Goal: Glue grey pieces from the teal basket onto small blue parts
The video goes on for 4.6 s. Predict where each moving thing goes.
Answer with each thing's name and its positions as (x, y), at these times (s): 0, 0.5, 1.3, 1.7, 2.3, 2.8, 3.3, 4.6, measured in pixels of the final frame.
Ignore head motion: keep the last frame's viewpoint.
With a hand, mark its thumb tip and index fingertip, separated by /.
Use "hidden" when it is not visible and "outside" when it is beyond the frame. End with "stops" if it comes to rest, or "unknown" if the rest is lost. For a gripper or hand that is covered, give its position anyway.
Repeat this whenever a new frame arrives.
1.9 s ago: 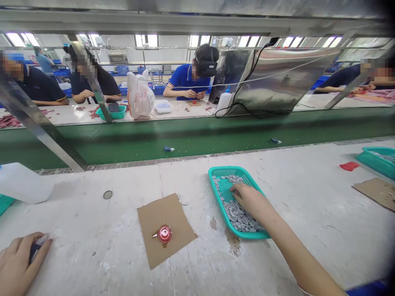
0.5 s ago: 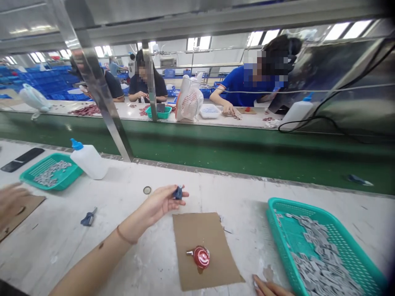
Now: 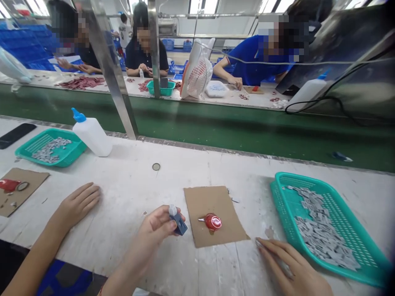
small blue part with grey tip: (178, 221) (190, 236) (196, 243) (195, 241) (191, 246) (191, 254) (189, 246) hidden
small grey piece: (258, 243) (256, 245) (215, 221) (213, 222) (197, 247) (197, 257) hidden hidden
left hand: (177, 217)/(179, 212) (191, 237)/(191, 232) (195, 244)/(197, 239) (192, 242)/(194, 237) (191, 248)/(192, 242) (191, 255)/(191, 247) (195, 253)/(192, 245) unknown
right hand: (265, 252)/(257, 241) (263, 251)/(258, 243) (218, 221)/(214, 225) (217, 220)/(213, 224) (198, 247)/(197, 248) (195, 252)/(197, 255) (194, 240)/(190, 240) (307, 218)/(293, 213)

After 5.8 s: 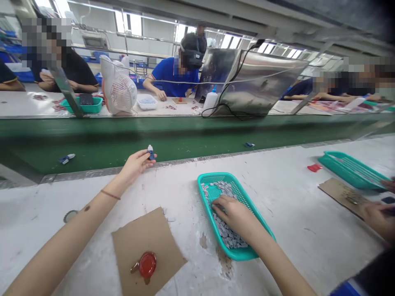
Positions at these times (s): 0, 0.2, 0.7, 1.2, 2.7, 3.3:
small blue part with grey tip: (151, 153) (127, 186) outside outside outside outside
small grey piece: hidden hidden (138, 271) (137, 268) outside outside
left hand: (150, 154)/(154, 153) (135, 181)/(140, 175) outside outside outside outside
right hand: (216, 205)/(212, 207) (215, 206)/(211, 206) (143, 268)/(140, 267) (139, 266)/(137, 273) outside outside

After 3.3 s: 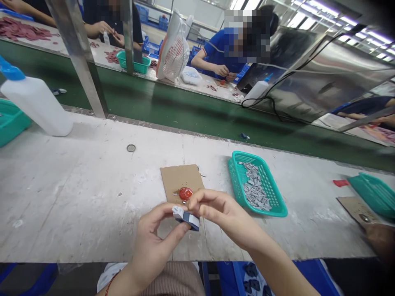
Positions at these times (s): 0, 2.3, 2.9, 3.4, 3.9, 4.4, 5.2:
small blue part with grey tip: (186, 218) (145, 99) (145, 99) (145, 99) (145, 99) (145, 99) hidden
small blue part with grey tip: (245, 136) (215, 125) (212, 154) (218, 156) (219, 157) (218, 157) (215, 156)
white glue bottle with blue nozzle: (38, 105) hidden (161, 225) (160, 229) (159, 233) (160, 233) (72, 118)
right hand: (195, 208)/(189, 212) (217, 128)/(211, 125) (216, 161)/(207, 153) (214, 164)/(208, 153) (214, 164)/(208, 154) (214, 164)/(208, 154) (215, 160)/(212, 150)

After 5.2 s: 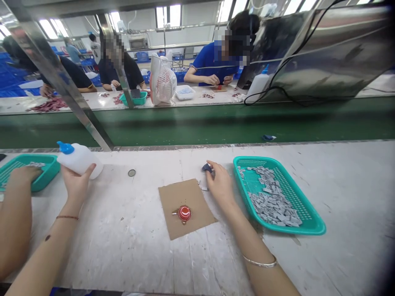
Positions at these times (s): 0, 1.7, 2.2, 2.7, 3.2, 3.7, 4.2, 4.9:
small blue part with grey tip: (208, 169) (174, 263) (170, 257) (167, 252) (164, 247) (148, 241) (141, 228) (137, 234)
white glue bottle with blue nozzle: (80, 160) (71, 154) stops
small grey piece: hidden hidden hidden hidden (230, 187) (179, 209) (169, 216) (156, 236)
left hand: (97, 162)/(73, 155) (187, 285)/(180, 270) unknown
right hand: (210, 171)/(207, 162) (252, 186)/(247, 185) (246, 185)/(240, 183) (260, 189)/(254, 192) (232, 189)/(229, 187) (182, 208)/(177, 210) (168, 218)/(169, 213) (157, 238)/(152, 233)

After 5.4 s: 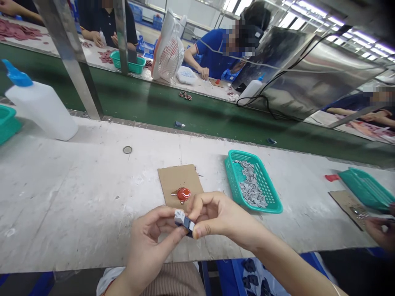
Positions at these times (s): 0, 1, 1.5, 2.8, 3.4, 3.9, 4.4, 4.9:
small blue part with grey tip: (185, 222) (180, 205) (240, 118) (191, 103) (157, 102) stops
small blue part with grey tip: (179, 124) (179, 124) (179, 124) (172, 136) (177, 148) (150, 184) (143, 207) (161, 209)
left hand: (186, 225)/(183, 216) (183, 209)/(181, 207) (153, 126)/(157, 123) (171, 141)/(173, 144) (172, 149)/(171, 155) (151, 180)/(153, 178) (99, 178)/(117, 174) (155, 206)/(149, 194)
right hand: (191, 236)/(195, 221) (184, 203)/(184, 202) (211, 145)/(200, 144) (182, 118)/(183, 117) (253, 164)/(248, 163) (249, 171)/(244, 175) (242, 170)/(235, 173) (242, 174)/(236, 172)

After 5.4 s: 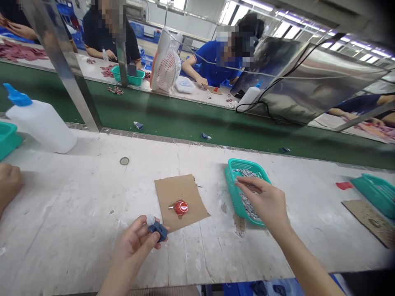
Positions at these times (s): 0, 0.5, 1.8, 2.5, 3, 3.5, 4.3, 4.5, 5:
small blue part with grey tip: (157, 228) (161, 228) (171, 226) (173, 230) (162, 196) (139, 159) (119, 126) (115, 120) (115, 120)
small blue part with grey tip: (206, 136) (206, 136) (206, 136) (206, 136) (206, 136) (206, 136) (175, 118) (196, 119) (157, 204)
small grey piece: (236, 180) (184, 206) (174, 230) (168, 210) (165, 199) hidden hidden hidden hidden
left hand: (161, 228)/(158, 221) (162, 230)/(162, 224) (172, 231)/(172, 224) (175, 234)/(174, 227) (161, 197)/(164, 190) unknown
right hand: (237, 183)/(234, 181) (188, 204)/(179, 206) (175, 232)/(169, 228) (171, 220)/(170, 223) (184, 197)/(166, 193) (260, 184)/(254, 181) (254, 183)/(248, 184) (250, 183)/(244, 184) (229, 183)/(224, 181)

